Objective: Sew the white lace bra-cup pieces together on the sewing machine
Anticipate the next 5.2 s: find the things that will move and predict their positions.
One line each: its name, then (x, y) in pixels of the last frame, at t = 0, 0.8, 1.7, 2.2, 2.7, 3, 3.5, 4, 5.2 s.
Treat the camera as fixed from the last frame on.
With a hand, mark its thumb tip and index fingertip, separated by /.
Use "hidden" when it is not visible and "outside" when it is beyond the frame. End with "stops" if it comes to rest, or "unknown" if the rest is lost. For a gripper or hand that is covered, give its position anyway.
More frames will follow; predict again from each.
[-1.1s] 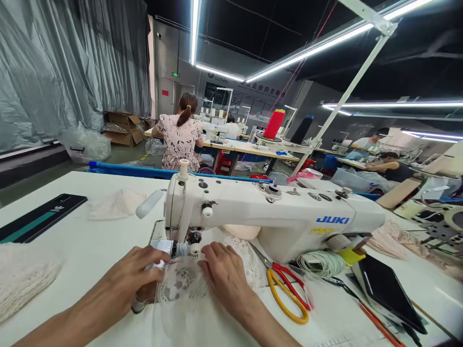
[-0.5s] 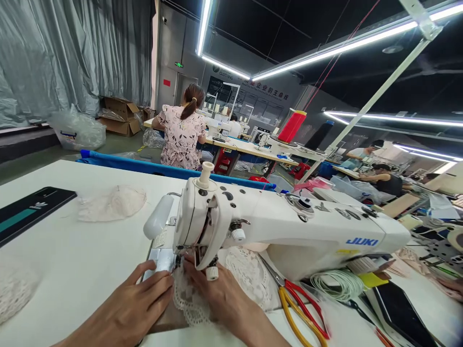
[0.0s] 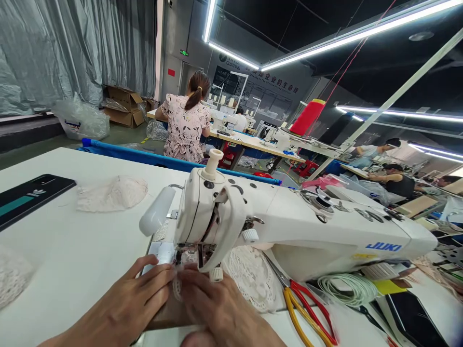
white lace bra-cup piece: (187, 287) (186, 280) (185, 281) (184, 278) (185, 280) (184, 284) (182, 280) (179, 281) outside
left hand: (162, 287)/(171, 296) (157, 284)/(179, 289) (165, 307)/(175, 305) (162, 303)/(174, 309) (166, 299)/(179, 295) (167, 297)/(179, 294) (170, 275)/(182, 275) (169, 278)/(182, 277) (109, 323)/(120, 295)
right hand: (173, 326)/(180, 291) (193, 294)/(184, 294) (173, 334)/(184, 311) (183, 308)/(184, 311) (170, 333)/(187, 324) outside/(180, 291) (170, 325)/(182, 260) outside/(178, 289) (202, 288)/(207, 290)

